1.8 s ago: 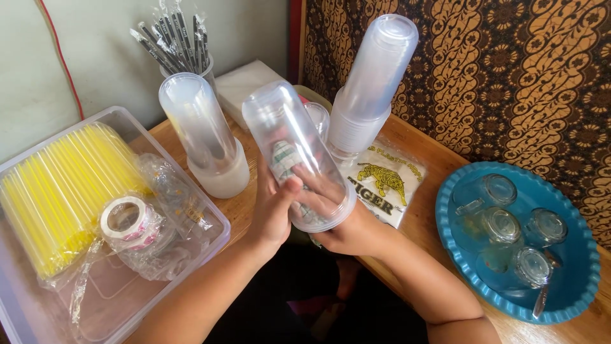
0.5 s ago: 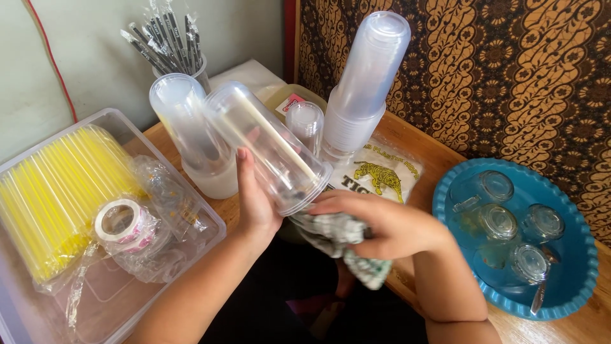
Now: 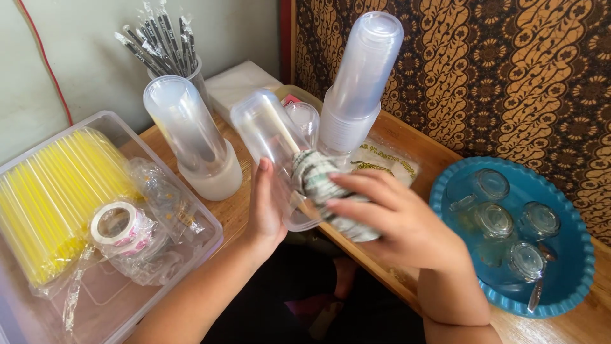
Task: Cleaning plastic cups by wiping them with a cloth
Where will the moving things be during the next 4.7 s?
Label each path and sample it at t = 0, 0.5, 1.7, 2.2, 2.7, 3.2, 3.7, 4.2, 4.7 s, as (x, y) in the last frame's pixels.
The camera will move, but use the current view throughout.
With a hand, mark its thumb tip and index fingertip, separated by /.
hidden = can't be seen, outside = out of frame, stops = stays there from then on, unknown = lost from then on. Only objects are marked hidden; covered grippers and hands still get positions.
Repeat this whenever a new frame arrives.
clear plastic cup: (275, 158) (273, 160) (257, 103) (290, 101) (293, 118) (295, 131) (297, 138) stops
green and white checkered cloth: (331, 194) (336, 183) (272, 228) (271, 224) (274, 223) (273, 222) (273, 221) (272, 221) (260, 214)
left hand: (263, 162)/(280, 140) (257, 165)/(259, 128) (297, 127)/(231, 101) (314, 119)/(266, 90) (315, 130)/(276, 106) (318, 141)/(278, 117) (322, 147)/(280, 120) (320, 147)/(269, 114) (243, 221)/(216, 188)
right hand: (349, 232)/(335, 204) (339, 214)/(330, 169) (277, 241)/(269, 224) (278, 241)/(267, 222) (280, 240)/(270, 223) (280, 241)/(270, 224) (280, 241)/(271, 226) (280, 241)/(270, 225) (265, 243)/(254, 219)

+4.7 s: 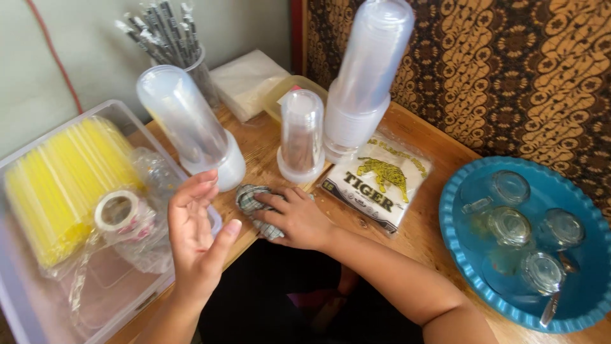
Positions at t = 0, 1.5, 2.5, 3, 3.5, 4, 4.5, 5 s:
clear plastic cup: (183, 118) (186, 118) (184, 116) (186, 121) (181, 116) (180, 121) (179, 117) (143, 81)
green and white checkered cloth: (260, 210) (218, 213) stops
left hand: (235, 220)/(208, 185) (219, 141)/(176, 118) (220, 145)/(173, 116) (221, 137)/(178, 98) (211, 134)/(164, 89) (212, 137)/(172, 93) (208, 117)/(157, 91) (170, 38)/(89, 33)
right hand: (265, 239)/(254, 214) (193, 187)/(220, 133) (201, 188)/(219, 133) (208, 188)/(218, 137) (205, 187)/(227, 130) (195, 189)/(215, 112) (196, 185)/(224, 120) (196, 185)/(227, 123)

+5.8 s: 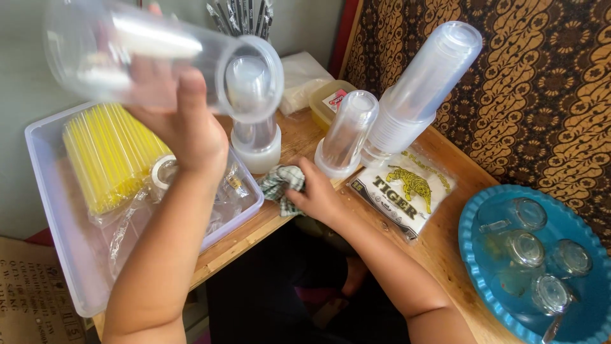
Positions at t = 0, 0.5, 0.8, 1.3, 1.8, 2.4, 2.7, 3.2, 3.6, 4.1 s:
clear plastic cup: (164, 62) (297, 175) (309, 155) (301, 160) (302, 160) (304, 181) (305, 159) (325, 187) (319, 184) (334, 207)
green and white checkered cloth: (284, 187) (350, 229) (353, 226) (339, 230) (338, 235) (344, 243) (352, 231) (385, 193) (337, 189) (356, 186)
left hand: (192, 80)/(104, 46) (312, 192)/(276, 142) (328, 197)/(299, 133) (314, 172)/(290, 136) (319, 182)/(295, 140) (324, 209)/(315, 162) (329, 194)/(293, 134) (315, 195)/(323, 157) (305, 182)/(334, 170) (328, 199)/(345, 173)
right hand: (289, 192)/(286, 166) (346, 199)/(334, 186) (355, 196)/(338, 198) (336, 207)/(322, 204) (336, 211)/(322, 199) (335, 219)/(323, 204) (335, 210)/(324, 205) (388, 211)/(394, 184) (320, 234)/(318, 206) (339, 219)/(346, 195)

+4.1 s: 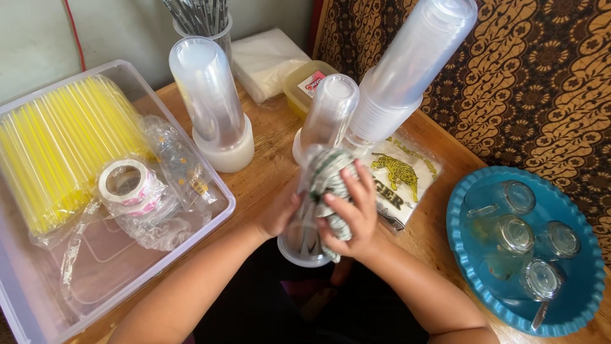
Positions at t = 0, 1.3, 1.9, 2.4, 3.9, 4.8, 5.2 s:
clear plastic cup: (313, 207) (311, 199) (315, 205) (320, 216) (317, 217) (317, 221) (309, 222)
green and white checkered cloth: (331, 194) (334, 195) (324, 198) (354, 191) (352, 184) (350, 189) (355, 181)
left hand: (306, 200)/(323, 168) (298, 186)/(324, 167) (305, 191)/(325, 167) (318, 207)/(340, 187) (325, 207)/(340, 180) (316, 202)/(339, 203) (311, 198)/(334, 210)
right hand: (318, 223)/(324, 197) (320, 215)/(337, 188) (310, 234)/(308, 210) (354, 199)/(355, 178) (347, 191)/(348, 173) (344, 205)/(347, 188) (334, 196)/(361, 156)

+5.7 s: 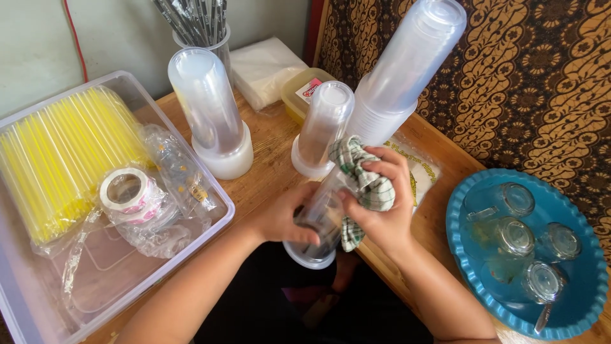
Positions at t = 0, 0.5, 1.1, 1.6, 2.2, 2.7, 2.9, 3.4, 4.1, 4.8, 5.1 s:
clear plastic cup: (324, 212) (312, 208) (308, 191) (299, 202) (300, 198) (298, 201) (299, 201) (299, 201) (305, 223) (302, 205) (301, 216)
green and white checkered cloth: (361, 183) (341, 194) (312, 206) (319, 211) (314, 211) (312, 215) (322, 210) (305, 217) (341, 204) (320, 209) (332, 201)
left hand: (321, 242)/(331, 192) (328, 240)/(332, 182) (308, 198)/(312, 176) (302, 206)/(317, 162) (287, 185)/(311, 164) (291, 187)/(306, 154) (294, 173)/(312, 150) (283, 187)/(313, 167) (305, 205)/(332, 185) (307, 208)/(317, 177) (309, 194)/(310, 163)
right hand: (340, 191)/(367, 167) (330, 218)/(343, 188) (300, 248)/(296, 230) (309, 236)/(319, 213) (300, 242)/(304, 220) (303, 239)/(309, 218) (308, 227)/(320, 204) (293, 248)/(294, 227) (333, 216)/(351, 187) (308, 235)/(317, 204) (323, 214)/(336, 181)

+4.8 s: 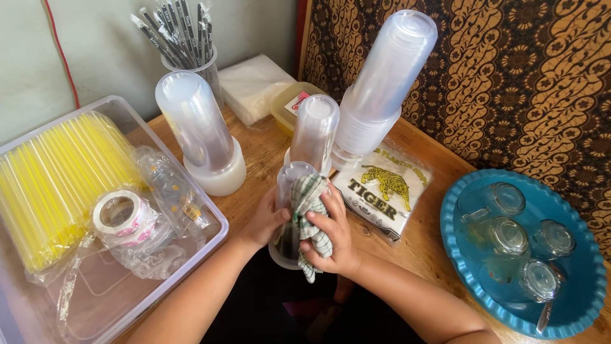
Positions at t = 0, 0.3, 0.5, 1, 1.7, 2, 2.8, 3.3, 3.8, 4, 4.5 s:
green and white checkered cloth: (311, 218) (323, 210) (322, 212) (296, 218) (317, 210) (309, 211) (300, 220) (314, 216) (299, 223) (302, 223) (314, 212)
left hand: (299, 218)/(308, 187) (299, 204)/(301, 173) (293, 202)/(301, 175) (287, 184)/(303, 167) (293, 199)/(295, 174) (285, 186)/(295, 169) (292, 195)/(296, 166) (303, 221)/(297, 171) (275, 192)/(281, 168) (278, 190)/(288, 166) (281, 202)/(296, 163)
right hand: (301, 245)/(308, 213) (315, 223)/(325, 190) (312, 229)/(322, 197) (284, 256)/(276, 238) (308, 223)/(319, 185) (298, 236)/(308, 192) (289, 249)/(290, 221) (301, 231)/(315, 196) (285, 250)/(285, 225) (288, 247)/(287, 225) (311, 233)/(302, 207)

